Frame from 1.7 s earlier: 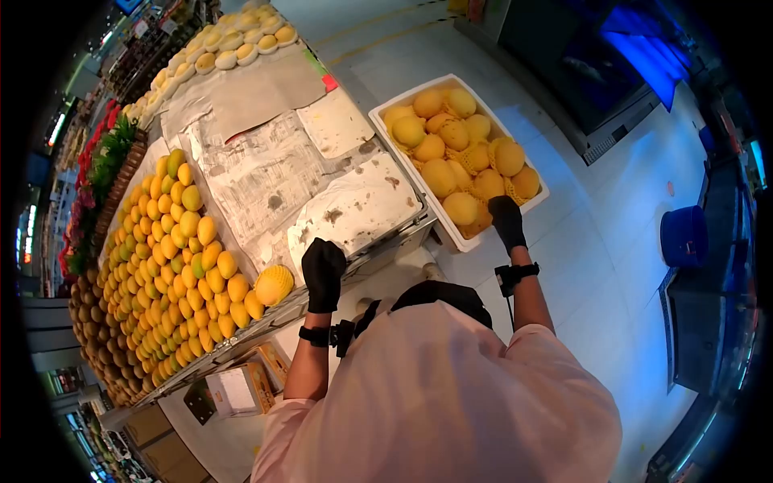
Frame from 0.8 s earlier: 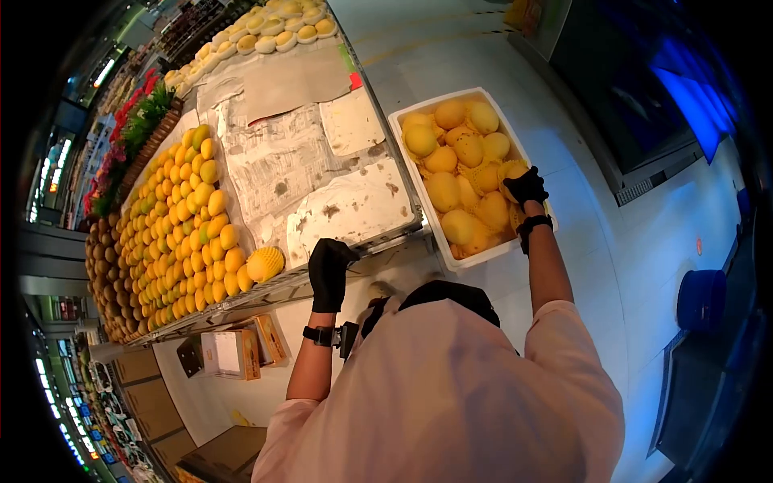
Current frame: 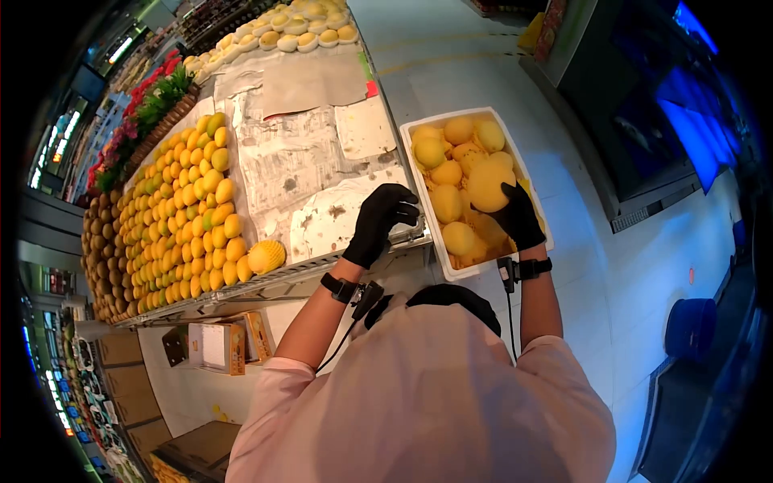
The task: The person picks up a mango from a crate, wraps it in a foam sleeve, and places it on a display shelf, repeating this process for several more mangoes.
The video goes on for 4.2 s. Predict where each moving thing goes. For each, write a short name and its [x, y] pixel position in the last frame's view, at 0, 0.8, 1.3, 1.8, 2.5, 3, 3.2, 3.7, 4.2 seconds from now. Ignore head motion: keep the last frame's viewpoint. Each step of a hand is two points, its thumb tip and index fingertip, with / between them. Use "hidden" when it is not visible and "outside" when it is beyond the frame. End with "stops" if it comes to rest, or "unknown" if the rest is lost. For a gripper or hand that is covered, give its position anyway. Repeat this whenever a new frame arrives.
large yellow mango: [489, 185] [377, 173] [383, 177] [385, 170] [374, 183] [371, 189] [367, 194] [359, 210] [342, 223]
left hand: [393, 194]/[406, 194] [400, 207]/[389, 177] [365, 192]/[374, 178] [383, 189]/[369, 166] [398, 212]/[350, 159] [407, 205]/[399, 182] [400, 208]/[403, 191] [389, 228]/[389, 211] [374, 237]/[373, 221]
right hand: [503, 186]/[491, 172] [425, 178]/[417, 150] [393, 194]/[384, 164] [391, 192]/[407, 150] [460, 206]/[451, 196] [499, 215]/[491, 211] [514, 222]/[511, 224] [513, 191]/[516, 178] [503, 192]/[509, 188]

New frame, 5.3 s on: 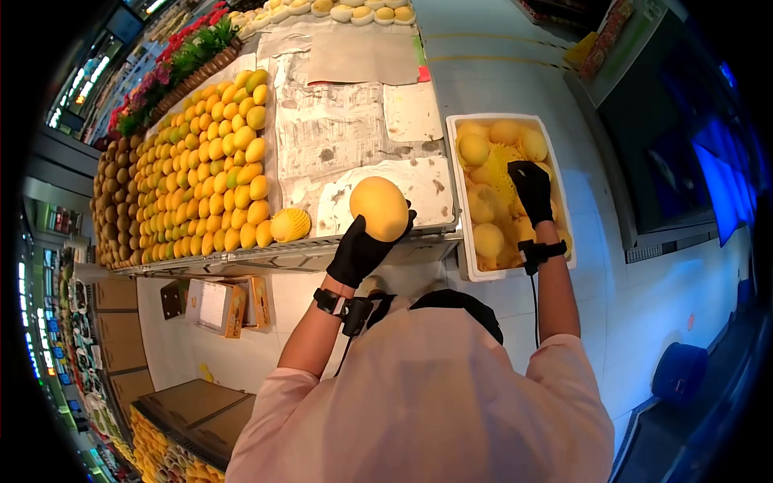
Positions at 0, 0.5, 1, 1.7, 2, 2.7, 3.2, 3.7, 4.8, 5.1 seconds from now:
large yellow mango: [379, 208] [335, 197] [300, 193] [296, 180] [303, 181] [305, 178] [326, 169] [320, 182] [321, 167] [321, 163]
yellow foam net sleeve: [501, 169] [403, 171] [306, 181] [300, 175] [309, 164] [282, 154] [291, 175] [289, 174] [292, 166] [291, 163]
left hand: [357, 211]/[393, 198] [319, 205]/[351, 188] [283, 204]/[311, 183] [297, 193]/[301, 172] [308, 198]/[305, 168] [313, 191]/[312, 171] [307, 174]/[311, 164] [315, 184]/[314, 176] [300, 169]/[313, 160] [295, 166]/[307, 161]
right hand: [512, 172]/[510, 168] [424, 173]/[428, 151] [334, 185]/[325, 169] [337, 172]/[331, 167] [348, 157]/[334, 143] [319, 173]/[309, 153] [326, 162]/[330, 150] [320, 178]/[319, 160] [323, 174]/[325, 157] [318, 185]/[326, 154]

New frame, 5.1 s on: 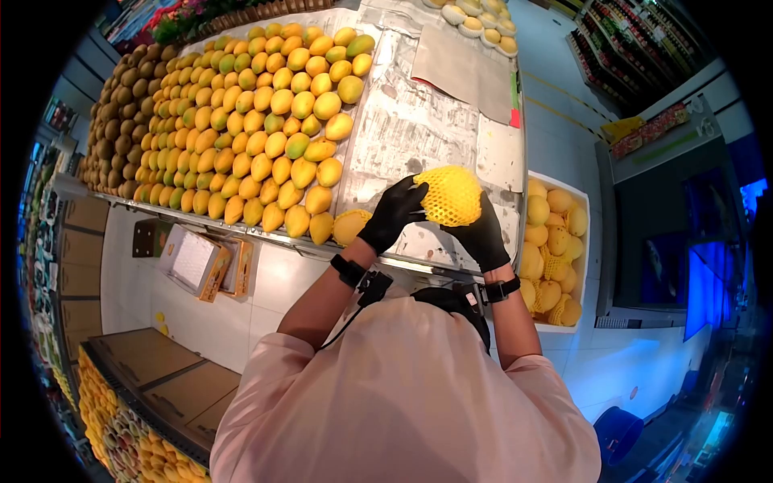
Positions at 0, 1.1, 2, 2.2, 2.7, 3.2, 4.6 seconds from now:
large yellow mango: [452, 197] [447, 213] [434, 202] [427, 196] [444, 211] [402, 230] [393, 233]
yellow foam net sleeve: [447, 196] [441, 210] [420, 202] [414, 196] [426, 211] [384, 237] [374, 242]
left hand: [426, 188]/[430, 182] [421, 194]/[427, 187] [402, 184]/[425, 176] [401, 185]/[422, 176] [397, 207]/[393, 180] [368, 251]/[375, 207] [351, 239]/[363, 214]
right hand: [444, 220]/[456, 187] [448, 227]/[453, 196] [430, 222]/[454, 177] [433, 220]/[456, 181] [436, 232]/[454, 191] [400, 247]/[404, 211] [389, 254]/[394, 214]

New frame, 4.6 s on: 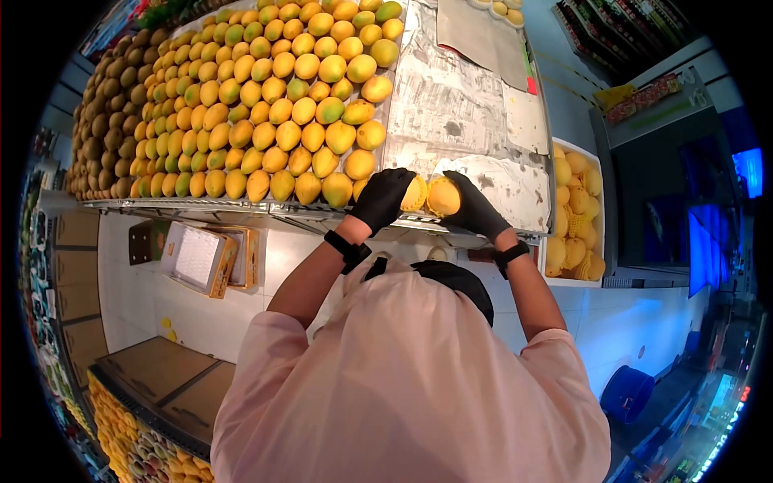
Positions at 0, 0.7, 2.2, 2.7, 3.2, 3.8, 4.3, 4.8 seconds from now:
yellow foam net sleeve: [435, 203] [437, 199] [450, 198] [446, 185] [437, 199] stops
left hand: [402, 204]/[414, 177] [404, 204]/[402, 160] [408, 205]/[419, 178] [408, 202]/[418, 179] [405, 212]/[414, 166] [400, 191]/[403, 169] [422, 207]/[421, 218] [467, 233]/[476, 237]
right hand: [443, 217]/[446, 175] [444, 216]/[447, 169] [474, 200]/[440, 177] [445, 202]/[452, 164] [448, 217]/[448, 172] [485, 211]/[486, 181] [519, 231]/[521, 240] [535, 263]/[533, 264]

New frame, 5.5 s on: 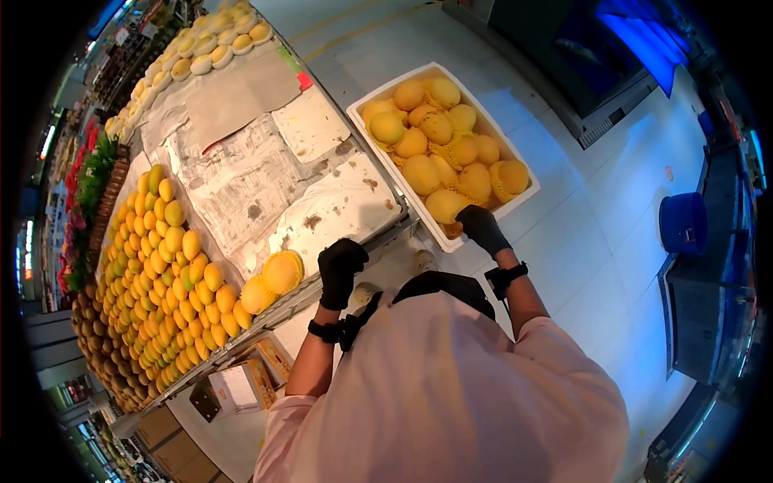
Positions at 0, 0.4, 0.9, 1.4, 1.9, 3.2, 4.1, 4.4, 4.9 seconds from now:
large yellow mango: [512, 176] [512, 176] [511, 177] [505, 176] [511, 172] [350, 166] [311, 178] [312, 174] [321, 188]
left hand: [349, 247]/[361, 259] [365, 233]/[376, 241] [359, 251]/[366, 252] [367, 249]/[375, 251] [368, 240]/[378, 241] [332, 193]/[341, 172] [291, 192]/[322, 169] [290, 188]/[325, 164] [318, 196]/[321, 178]
right hand: [461, 218]/[460, 219] [481, 198]/[482, 199] [515, 173]/[533, 169] [494, 177]/[520, 163] [500, 169]/[522, 153] [380, 153]/[356, 145] [400, 163]/[385, 160] [426, 172]/[416, 174] [471, 190]/[463, 191]

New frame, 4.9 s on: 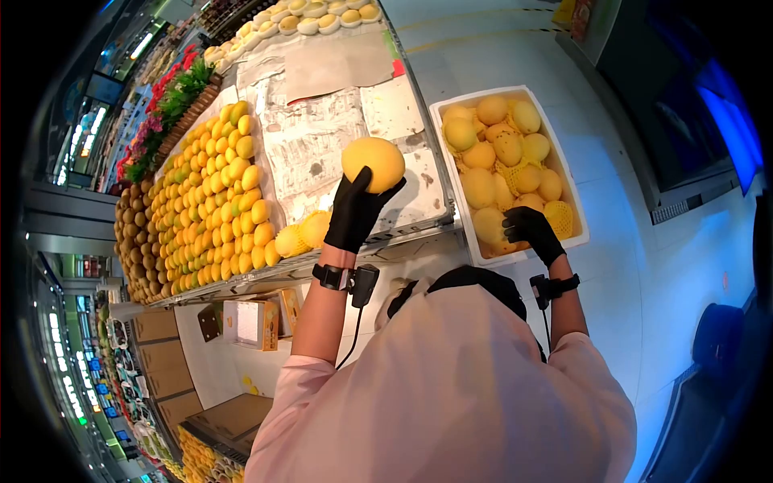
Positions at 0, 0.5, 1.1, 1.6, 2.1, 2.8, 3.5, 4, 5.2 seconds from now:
large yellow mango: [372, 164] [396, 198] [385, 201] [393, 199] [387, 202] [348, 189] [353, 203] [380, 219] [361, 184]
yellow foam net sleeve: [558, 219] [558, 219] [552, 220] [494, 170] [425, 164] [389, 161] [411, 179] [406, 178] [390, 182]
left hand: [363, 169]/[374, 155] [414, 216]/[384, 180] [390, 213]/[380, 192] [392, 215]/[394, 192] [374, 216]/[385, 190] [343, 193]/[360, 177] [365, 215]/[352, 192] [388, 234]/[381, 205] [387, 199]/[350, 172]
right hand: [515, 215]/[508, 214] [551, 224]/[553, 227] [555, 206]/[557, 200] [508, 152]/[519, 142] [446, 148]/[449, 135] [418, 164]/[418, 128] [416, 152]/[422, 149] [391, 153]/[405, 153] [378, 208]/[366, 159]

